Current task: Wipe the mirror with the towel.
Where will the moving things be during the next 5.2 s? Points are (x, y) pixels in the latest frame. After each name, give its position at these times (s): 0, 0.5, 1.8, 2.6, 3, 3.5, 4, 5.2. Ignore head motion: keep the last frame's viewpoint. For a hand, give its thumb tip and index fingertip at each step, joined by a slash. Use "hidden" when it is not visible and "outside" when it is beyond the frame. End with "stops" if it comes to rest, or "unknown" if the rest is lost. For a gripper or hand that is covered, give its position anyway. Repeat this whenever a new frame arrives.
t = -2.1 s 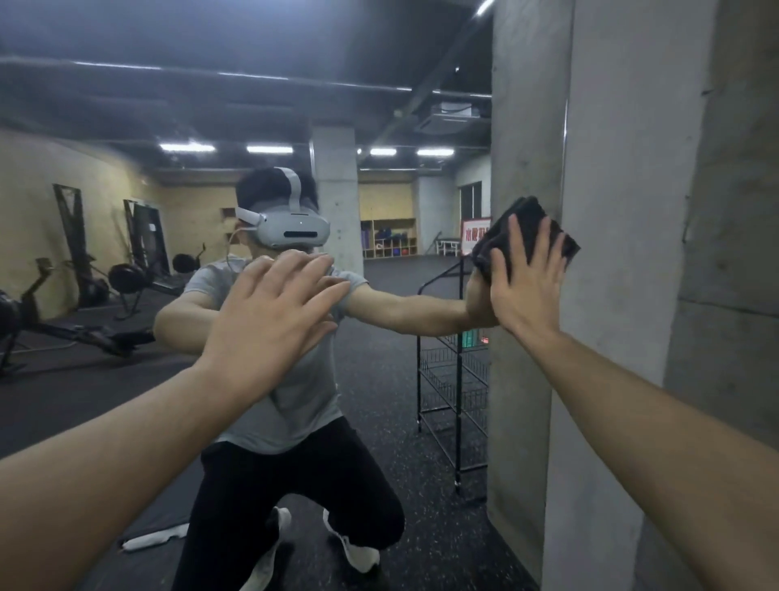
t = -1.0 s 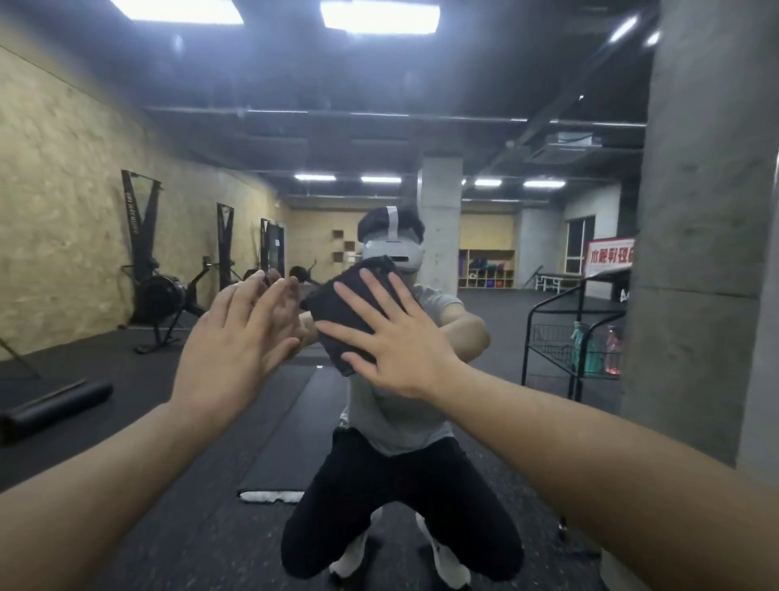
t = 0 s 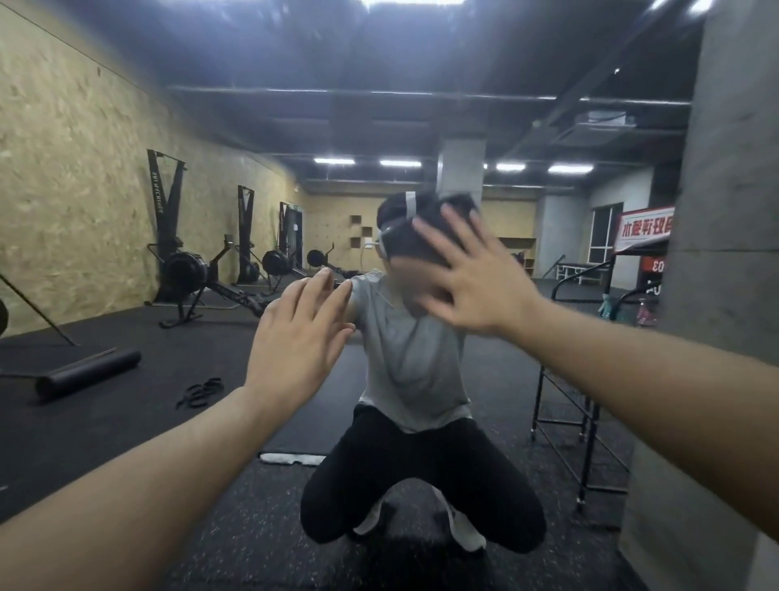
dark gray folded towel: (432, 244) (453, 214) (754, 229) (496, 271) (434, 335) (395, 395) (403, 271) (559, 302)
left hand: (345, 327)/(338, 285) (394, 292)/(385, 250) (548, 307)/(559, 273) (377, 344)/(373, 300) (343, 371)/(334, 328) (334, 397)/(325, 350) (331, 407)/(322, 359) (375, 424)/(365, 365)
right hand: (415, 294)/(394, 255) (432, 252)/(418, 211) (696, 240)/(724, 196) (455, 307)/(450, 260) (424, 377)/(397, 342) (389, 437)/(360, 407) (380, 312)/(368, 263) (516, 323)/(529, 276)

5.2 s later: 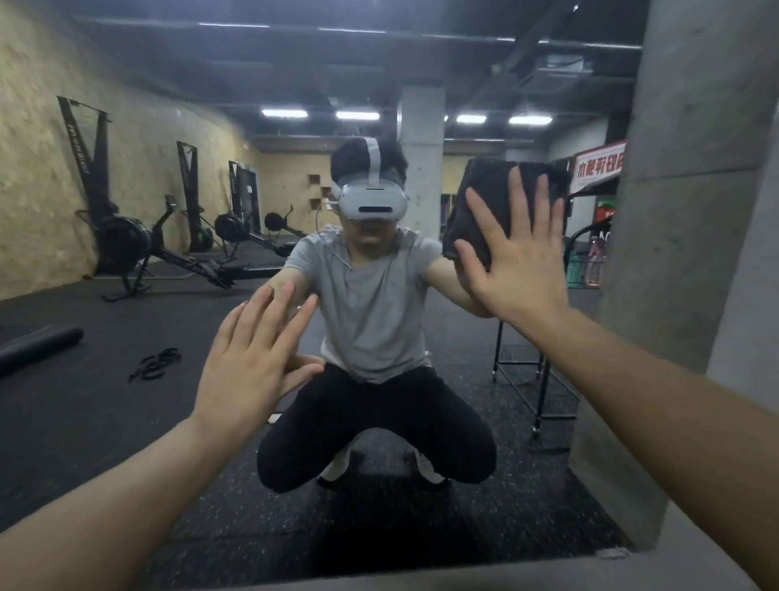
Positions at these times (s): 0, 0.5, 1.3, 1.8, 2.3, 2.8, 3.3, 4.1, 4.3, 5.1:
dark gray folded towel: (509, 213) (532, 227) (719, 232) (538, 255) (442, 293) (678, 296) (680, 277) (671, 389) (675, 380) (674, 378)
left hand: (318, 359)/(301, 295) (347, 341)/(339, 281) (480, 306)/(486, 259) (415, 328)/(424, 281) (387, 366)/(390, 320) (477, 355)/(499, 318) (484, 373)/(507, 338) (510, 373)/(547, 347) (514, 370)/(547, 348) (513, 390)/(558, 373)
right hand: (464, 240)/(477, 187) (497, 259)/(499, 210) (681, 240)/(710, 208) (491, 280)/(508, 231) (425, 330)/(410, 290) (633, 303)/(669, 277) (634, 284)/(671, 254) (631, 398)/(670, 374) (634, 381)/(671, 358) (633, 379)/(672, 354)

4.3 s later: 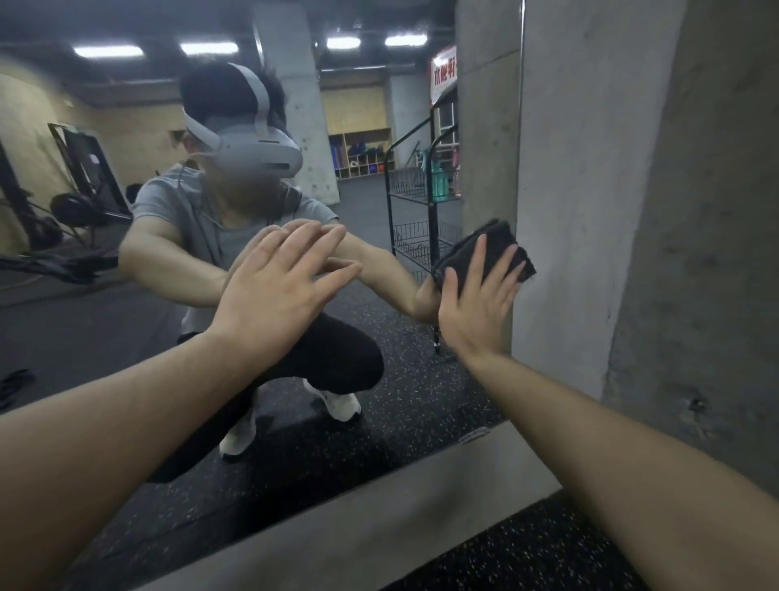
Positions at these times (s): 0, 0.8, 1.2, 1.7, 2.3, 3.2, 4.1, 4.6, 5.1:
dark gray folded towel: (487, 260) (486, 258) (488, 324) (372, 252) (431, 266) (491, 365) (465, 398) (398, 409) (425, 388)
left hand: (321, 287)/(347, 253) (331, 310)/(369, 279) (337, 304)/(376, 281) (294, 313)/(306, 286) (330, 319)/(345, 305) (388, 373)/(394, 365) (343, 391)/(364, 380) (321, 404)/(342, 378) (309, 391)/(323, 365)
right hand: (450, 270)/(484, 239) (450, 269)/(483, 234) (460, 323)/(492, 303) (336, 281)/(335, 232) (391, 286)/(405, 243) (475, 360)/(502, 345) (451, 384)/(482, 377) (378, 392)/(417, 377) (398, 383)/(431, 358)

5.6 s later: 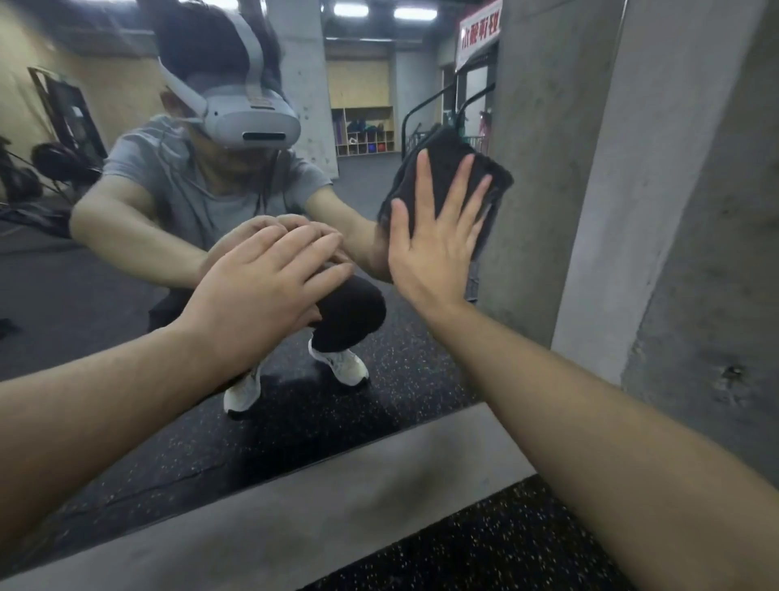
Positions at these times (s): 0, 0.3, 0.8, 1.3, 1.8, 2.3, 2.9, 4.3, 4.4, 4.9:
dark gray folded towel: (444, 195) (391, 203) (452, 57) (381, 322) (458, 372) (415, 393) (281, 187) (259, 242) (259, 235) outside
left hand: (312, 300)/(329, 251) (293, 293)/(303, 269) (285, 266)/(290, 223) (284, 345)/(309, 330) (369, 409)/(370, 392) (323, 399)/(333, 373) (184, 309)/(187, 257) (117, 274)/(105, 182) (112, 272)/(106, 182) (84, 256)/(63, 142)
right hand: (396, 202)/(425, 155) (356, 245)/(342, 196) (399, 86)/(408, 17) (377, 362)/(345, 349) (458, 394)/(431, 390) (413, 418)/(386, 418) (278, 258)/(233, 224) (264, 299)/(211, 281) (267, 289)/(215, 273) outside

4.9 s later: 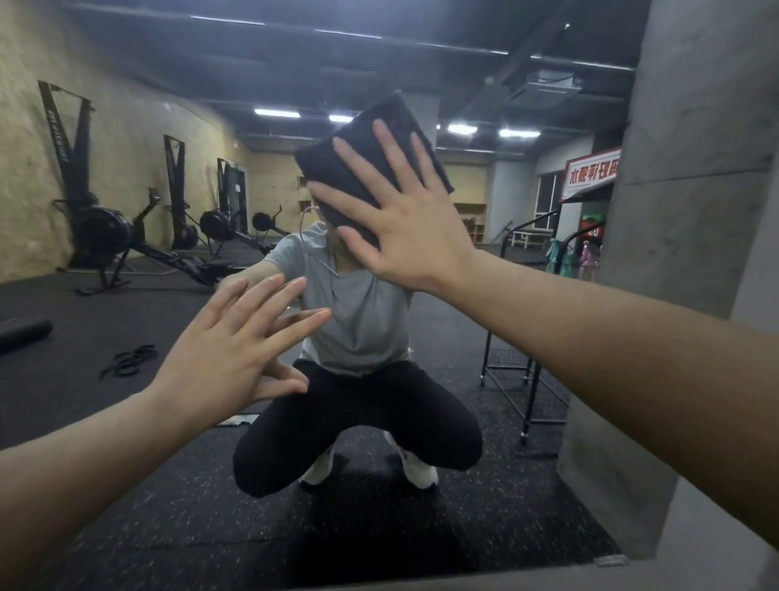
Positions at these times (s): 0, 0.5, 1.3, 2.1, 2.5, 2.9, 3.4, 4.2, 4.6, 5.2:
dark gray folded towel: (374, 171) (410, 138) (426, 517) (392, 543) (338, 543) (425, 531) (289, 454) (248, 487) (269, 522) (234, 552)
left hand: (304, 377)/(316, 303) (296, 361)/(316, 303) (338, 515)/(368, 484) (331, 510)/(357, 476) (273, 505)/(297, 468) (273, 504)/(297, 468) (167, 485)/(189, 425) (129, 436)/(138, 371) (133, 447)/(143, 393) (105, 460)/(117, 418)
right hand: (343, 219)/(319, 172) (366, 184)/(353, 131) (428, 554)/(392, 541) (404, 583)/(362, 574) (337, 581)/(307, 563) (415, 565)/(386, 546) (271, 499)/(243, 469) (236, 531)/(202, 509) (279, 561)/(228, 541) outside/(197, 582)

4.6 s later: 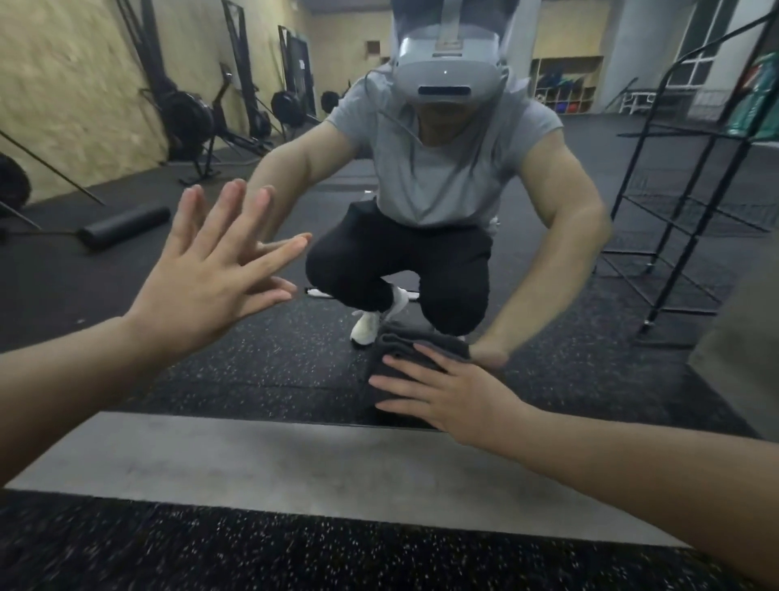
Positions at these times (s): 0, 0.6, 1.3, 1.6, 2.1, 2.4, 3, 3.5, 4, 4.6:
dark gray folded towel: (417, 369) (385, 392) (263, 388) (362, 395) (173, 367) (193, 361) (356, 299) (178, 290) (171, 277) (192, 162)
left hand: (288, 281)/(293, 221) (264, 293)/(270, 248) (167, 310)/(165, 271) (169, 311)/(165, 273) (98, 318)/(83, 259) (96, 330)/(89, 271) (124, 263)/(112, 184) (78, 238)/(71, 184) (64, 240)/(57, 179) (21, 231)/(10, 153)
right hand: (429, 404)/(382, 381) (392, 426)/(354, 411) (264, 418)/(235, 405) (360, 418)/(332, 401) (176, 413)/(145, 395) (193, 398)/(161, 378) (341, 340)/(311, 310) (180, 333)/(148, 313) (180, 329)/(136, 310) (183, 215)/(142, 166)

